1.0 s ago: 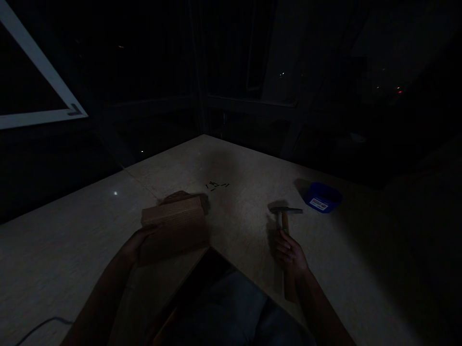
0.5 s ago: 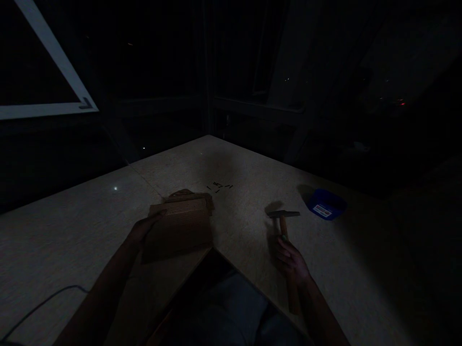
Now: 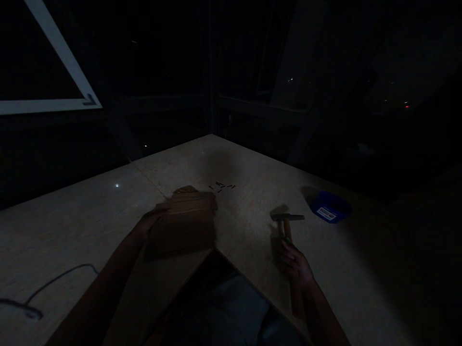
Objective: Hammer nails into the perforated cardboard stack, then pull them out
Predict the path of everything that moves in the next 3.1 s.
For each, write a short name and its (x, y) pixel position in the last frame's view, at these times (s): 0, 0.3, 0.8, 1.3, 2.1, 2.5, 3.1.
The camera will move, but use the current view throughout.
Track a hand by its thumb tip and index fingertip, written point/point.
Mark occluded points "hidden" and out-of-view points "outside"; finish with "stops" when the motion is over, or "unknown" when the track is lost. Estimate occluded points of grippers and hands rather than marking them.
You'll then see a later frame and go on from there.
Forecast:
wooden-handled hammer: (289, 244) (291, 243) (311, 248) (338, 262) (390, 317) (391, 319) (387, 320)
perforated cardboard stack: (183, 225) (182, 226) (234, 238) (264, 247) (278, 254) stops
left hand: (172, 211)/(169, 210) (169, 212)/(169, 210) (223, 218)/(220, 219) (258, 225)/(255, 223) (272, 228)/(263, 224) stops
right hand: (283, 243)/(287, 250) (283, 242)/(287, 248) (299, 240)/(299, 241) (317, 249)/(318, 251) (371, 304)/(366, 301) (378, 310)/(372, 306) (379, 313)/(372, 310)

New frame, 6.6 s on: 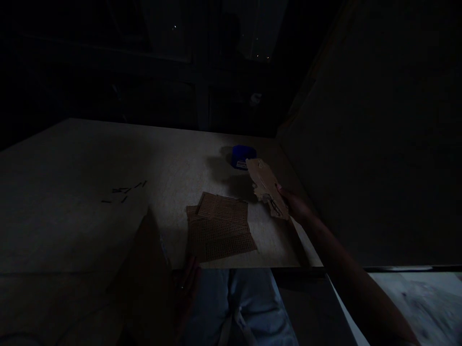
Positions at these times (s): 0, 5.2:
torn taped cardboard piece: (268, 188) (272, 221)
right hand: (276, 186)/(273, 194) (280, 228)/(270, 222)

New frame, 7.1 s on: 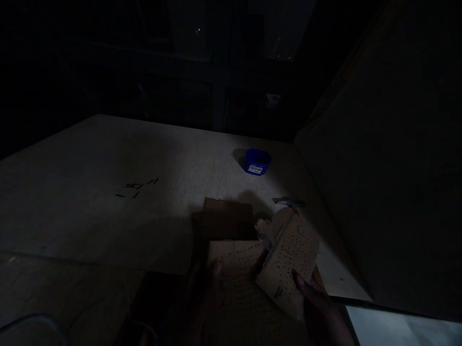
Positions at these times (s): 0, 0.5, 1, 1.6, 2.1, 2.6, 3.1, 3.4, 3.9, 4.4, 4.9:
torn taped cardboard piece: (289, 259) (316, 257) (329, 252) (264, 229) (244, 223) (260, 229) (237, 249) (239, 250) (256, 247) (280, 231) (228, 252)
large perforated cardboard sheet: (242, 288) (270, 280) (278, 265) (217, 271) (198, 260) (195, 262) (195, 262) (195, 262) (195, 262) (195, 262) hidden
narrow perforated cardboard strip: (227, 218) (228, 213) (207, 208) (176, 213) (194, 217) (204, 221) (187, 230) (197, 228) (195, 230) (220, 227) (206, 227)
right hand: (298, 273)/(287, 261) (318, 269)/(308, 260) (323, 267)/(311, 260) (266, 239)/(259, 232) (245, 227)/(240, 223) (258, 246)/(254, 236) (243, 273)/(237, 250) (244, 270)/(239, 247) (264, 263)/(265, 250) (285, 250)/(282, 231) (236, 261)/(238, 249)

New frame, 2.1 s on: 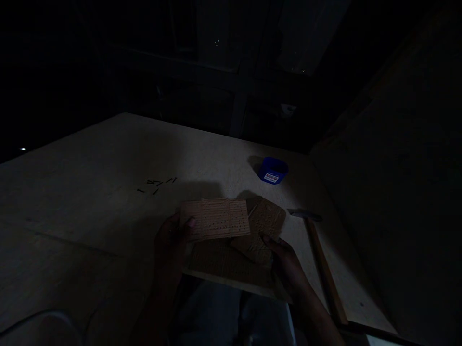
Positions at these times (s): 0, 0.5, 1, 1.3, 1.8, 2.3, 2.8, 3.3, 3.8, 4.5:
torn taped cardboard piece: (261, 231) (277, 239) (253, 256) (255, 258) (272, 256) (300, 244) (242, 259) (255, 250) stops
narrow perforated cardboard strip: (214, 219) (222, 223) (205, 230) (215, 230) (212, 232) (236, 232) (222, 230) (231, 221) (237, 217) (237, 217)
left hand: (194, 218)/(187, 214) (202, 220)/(194, 216) (181, 232)/(174, 229) (194, 229)/(187, 227) (192, 231)/(185, 225) (213, 229)/(209, 222) (215, 244)/(204, 229) (229, 242)/(220, 222) (236, 239)/(223, 219) (245, 240)/(243, 221)
right hand: (264, 235)/(256, 230) (279, 256)/(271, 245) (261, 282)/(254, 257) (263, 279)/(255, 255) (283, 275)/(282, 261) (308, 263)/(302, 244) (252, 269)/(252, 256) (251, 244)/(252, 221) (247, 243)/(246, 222) (247, 239)/(246, 219)

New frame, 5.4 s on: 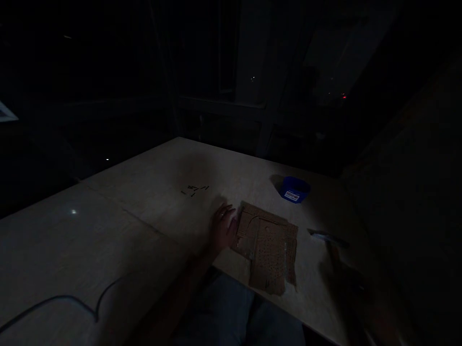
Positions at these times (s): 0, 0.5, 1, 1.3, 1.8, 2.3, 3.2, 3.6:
small dark nail: (183, 193) (180, 191) (180, 190) (194, 191) (278, 218) (280, 225) (281, 225) (284, 228)
left hand: (234, 218)/(237, 209) (182, 195)/(182, 191) (180, 191)/(178, 194) (195, 189)/(193, 192) (279, 217)/(278, 218) (277, 224)/(281, 225) (279, 229)/(282, 224) (281, 228)/(283, 229)

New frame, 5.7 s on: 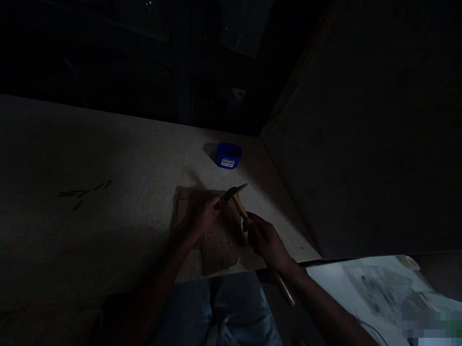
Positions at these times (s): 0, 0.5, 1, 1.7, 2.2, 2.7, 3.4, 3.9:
wooden-handled hammer: (253, 231) (254, 230) (257, 227) (259, 212) stops
small dark nail: (78, 205) (78, 205) (78, 205) (78, 205) (80, 206) (70, 210) (200, 199) (222, 201)
left hand: (220, 208)/(222, 207) (220, 207)/(220, 209) (221, 206)/(220, 208) (213, 206)/(214, 203) (92, 208)/(84, 200) (78, 212)/(83, 211) (196, 204)/(199, 201) (220, 202)/(223, 205)
right hand: (246, 218)/(243, 230) (246, 220)/(240, 226) (248, 214)/(243, 222) (255, 198)/(247, 198) (254, 202)/(248, 198) stops

